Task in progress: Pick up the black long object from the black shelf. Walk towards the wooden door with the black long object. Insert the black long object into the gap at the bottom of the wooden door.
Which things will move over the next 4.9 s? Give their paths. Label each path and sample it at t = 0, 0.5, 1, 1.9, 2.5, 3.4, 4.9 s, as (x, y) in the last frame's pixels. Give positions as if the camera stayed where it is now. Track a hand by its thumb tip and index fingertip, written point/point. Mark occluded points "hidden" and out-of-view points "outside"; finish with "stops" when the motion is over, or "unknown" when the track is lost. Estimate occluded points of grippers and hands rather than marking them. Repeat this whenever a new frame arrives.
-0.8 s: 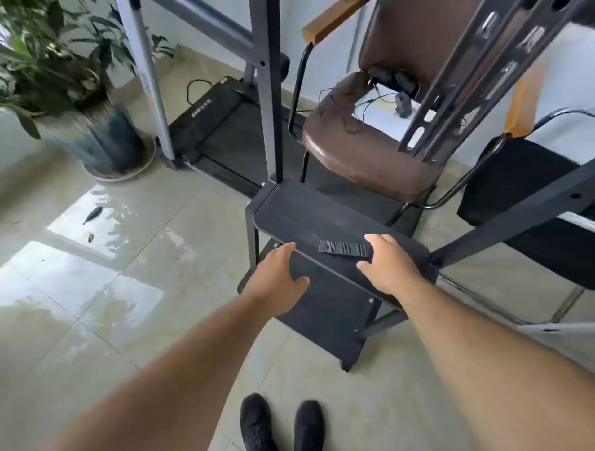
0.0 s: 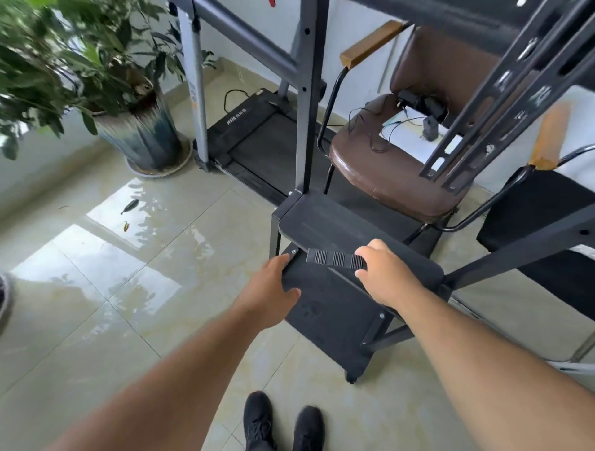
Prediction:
black ribbed door wedge: (337, 259) (181, 309) outside outside outside outside outside
left hand: (295, 286)/(286, 253) (134, 355)/(117, 304) outside outside outside outside outside
right hand: (358, 267)/(359, 255) (206, 310)/(215, 304) outside outside outside outside outside

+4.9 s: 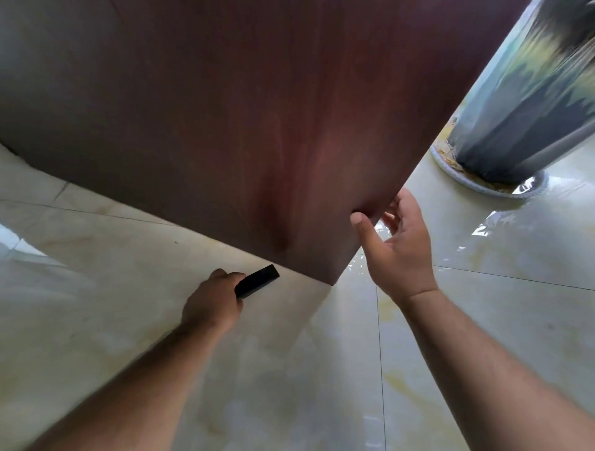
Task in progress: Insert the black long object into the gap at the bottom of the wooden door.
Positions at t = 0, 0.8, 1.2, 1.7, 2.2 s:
black ribbed door wedge: (255, 282) (259, 269) (259, 268) (255, 270) (259, 274)
left hand: (240, 294)/(244, 273) (251, 278)/(245, 272) (253, 278)/(244, 266) (246, 279)/(237, 273) (260, 288)/(244, 283)

